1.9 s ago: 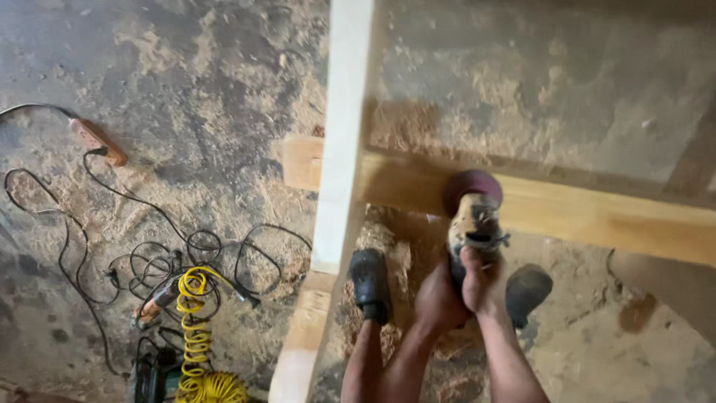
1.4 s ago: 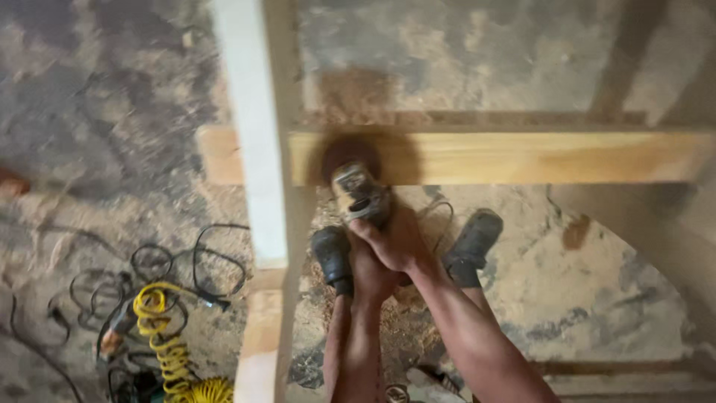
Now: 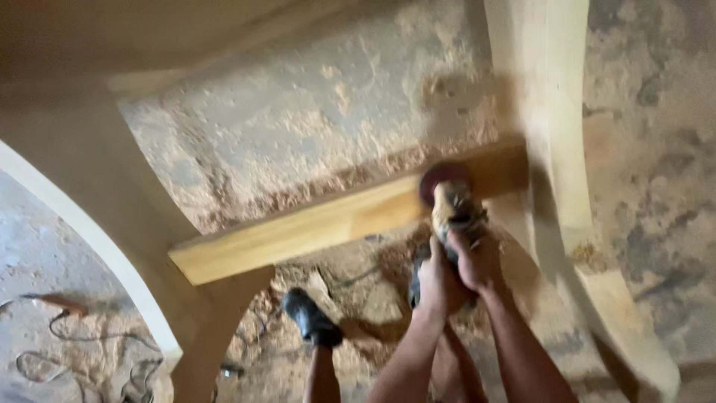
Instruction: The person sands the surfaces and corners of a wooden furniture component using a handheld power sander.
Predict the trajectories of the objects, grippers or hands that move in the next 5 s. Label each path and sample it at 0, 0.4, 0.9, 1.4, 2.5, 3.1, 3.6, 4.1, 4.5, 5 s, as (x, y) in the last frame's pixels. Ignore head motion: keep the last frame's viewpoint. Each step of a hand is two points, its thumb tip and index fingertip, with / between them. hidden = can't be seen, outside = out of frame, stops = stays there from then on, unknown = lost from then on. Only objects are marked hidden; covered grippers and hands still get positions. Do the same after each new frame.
handheld power sander with maroon disc and black cord: (454, 213) (436, 218) (347, 248) (382, 237) (469, 221) (385, 244) (463, 223) (498, 210) (497, 189) (466, 181)
left hand: (470, 262)/(441, 232) (456, 278)/(418, 240) (368, 281)/(369, 276) (404, 273)/(393, 262) (476, 280)/(447, 247) (427, 284)/(413, 269) (490, 279)/(458, 246) (497, 270)/(474, 232) (506, 260)/(478, 216) (481, 248)/(449, 209)
right hand: (452, 221)/(457, 209) (431, 238)/(432, 223) (339, 272)/(346, 253) (375, 260)/(390, 240) (468, 243)/(463, 235) (385, 272)/(403, 234) (459, 245)/(466, 227) (495, 230)/(487, 220) (497, 207)/(491, 195) (466, 197)/(471, 180)

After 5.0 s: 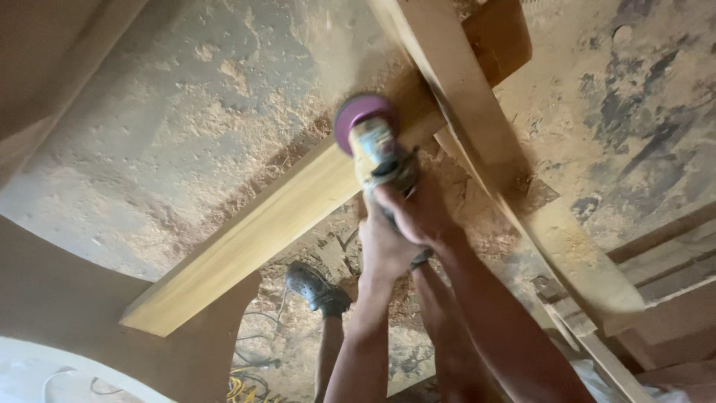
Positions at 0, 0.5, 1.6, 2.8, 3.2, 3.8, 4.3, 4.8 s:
handheld power sander with maroon disc and black cord: (381, 159) (370, 185) (267, 257) (146, 377) (66, 377) outside outside (42, 299)
left hand: (422, 226)/(380, 191) (421, 221)/(404, 207) (310, 286)/(282, 266) outside outside unknown
right hand: (377, 186)/(387, 156) (372, 218)/(379, 172) (256, 290)/(269, 259) (193, 379)/(194, 351) (121, 379)/(115, 343) outside outside (18, 318)/(90, 286)

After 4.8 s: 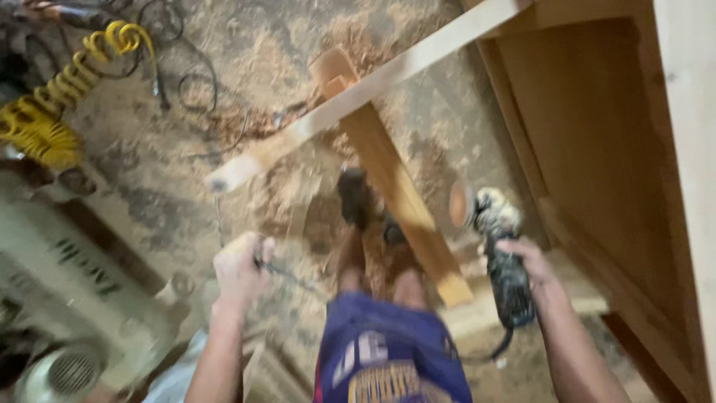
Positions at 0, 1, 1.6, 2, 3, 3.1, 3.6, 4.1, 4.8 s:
handheld power sander with maroon disc and black cord: (502, 249) (453, 174) (448, 174) (433, 161) (415, 128) (415, 129) (429, 162) (447, 198) (435, 178)
left hand: (272, 241)/(262, 246) (487, 200)/(451, 189) (483, 195)/(439, 186) (460, 185)/(427, 176) (439, 149)/(414, 143) (440, 151)/(415, 146) (454, 183)/(427, 175) (472, 223)/(440, 211) (457, 202)/(431, 188)
right hand: (502, 244)/(487, 241) (449, 176)/(445, 177) (441, 177)/(440, 179) (425, 164)/(424, 166) (407, 128)/(407, 136) (407, 129)/(408, 138) (421, 160)/(421, 166) (437, 199)/(438, 200) (427, 179)/(428, 183)

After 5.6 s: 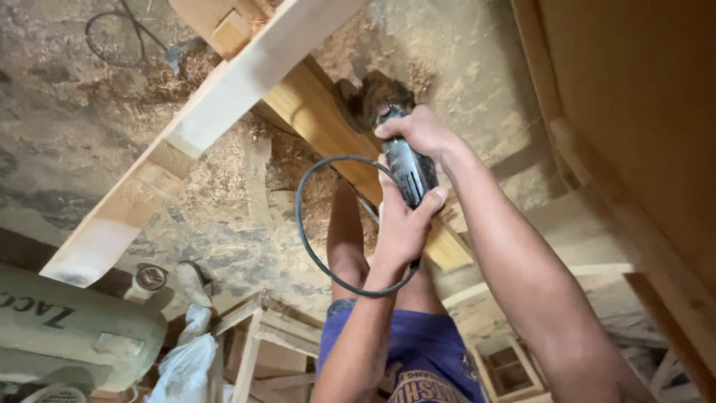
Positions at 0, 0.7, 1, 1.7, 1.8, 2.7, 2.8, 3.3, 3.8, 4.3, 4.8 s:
handheld power sander with maroon disc and black cord: (401, 140) (453, 208) (466, 227) (490, 255) (491, 256) (501, 264) (500, 264) (502, 265) (492, 253) (490, 249) (501, 259)
left hand: (440, 188)/(389, 153) (489, 257)/(446, 223) (498, 273)/(462, 239) (521, 298)/(487, 268) (522, 300)/(482, 271) (532, 304)/(508, 280) (532, 305)/(509, 280) (534, 304)/(514, 281) (522, 290)/(507, 272) (523, 291)/(487, 260) (531, 299)/(494, 270)
right hand: (381, 127)/(385, 131) (438, 202)/(439, 199) (450, 221)/(451, 217) (475, 250)/(473, 241) (477, 254)/(477, 247) (491, 261)/(491, 259) (491, 262)/(491, 260) (493, 262)/(492, 263) (484, 248)/(483, 249) (481, 246)/(481, 245) (492, 257)/(492, 258)

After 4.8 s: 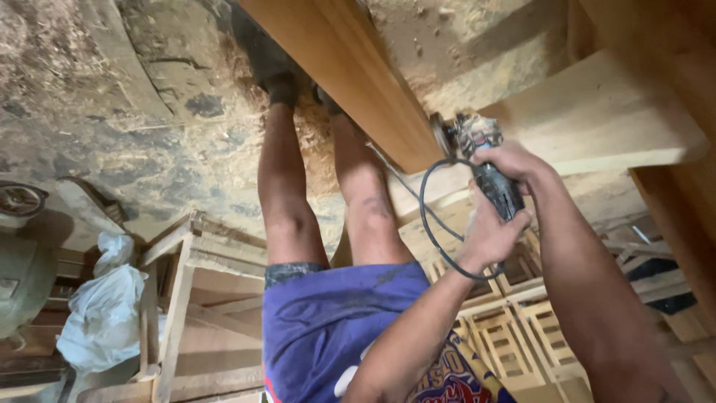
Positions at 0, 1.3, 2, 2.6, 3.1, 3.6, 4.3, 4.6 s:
handheld power sander with maroon disc and black cord: (487, 160) (424, 36) (480, 172) (414, 254) (343, 283) (356, 280) outside outside
left hand: (528, 213)/(476, 176) (489, 128)/(420, 82) (482, 313)/(454, 232) (289, 2)/outside outside (169, 161)/(185, 131) outside outside
right hand: (474, 159)/(473, 162) (410, 34)/(422, 46) (460, 193)/(439, 166) (380, 265)/(402, 242) (319, 289)/(338, 269) (324, 287)/(345, 271) outside outside

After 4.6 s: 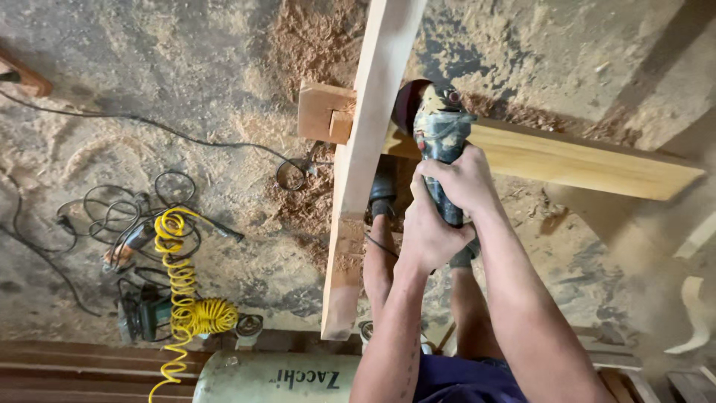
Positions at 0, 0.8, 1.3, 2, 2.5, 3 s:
handheld power sander with maroon disc and black cord: (441, 137) (453, 139) (591, 173) (712, 195) (710, 196) (674, 325)
left hand: (470, 222)/(422, 170) (500, 211)/(444, 167) (633, 246)/(575, 198) outside/(692, 223) outside/(694, 236) outside/(658, 359)
right hand: (423, 164)/(425, 151) (439, 164)/(441, 160) (567, 195)/(563, 188) (688, 212)/(682, 207) (678, 219)/(676, 213) (670, 372)/(671, 338)

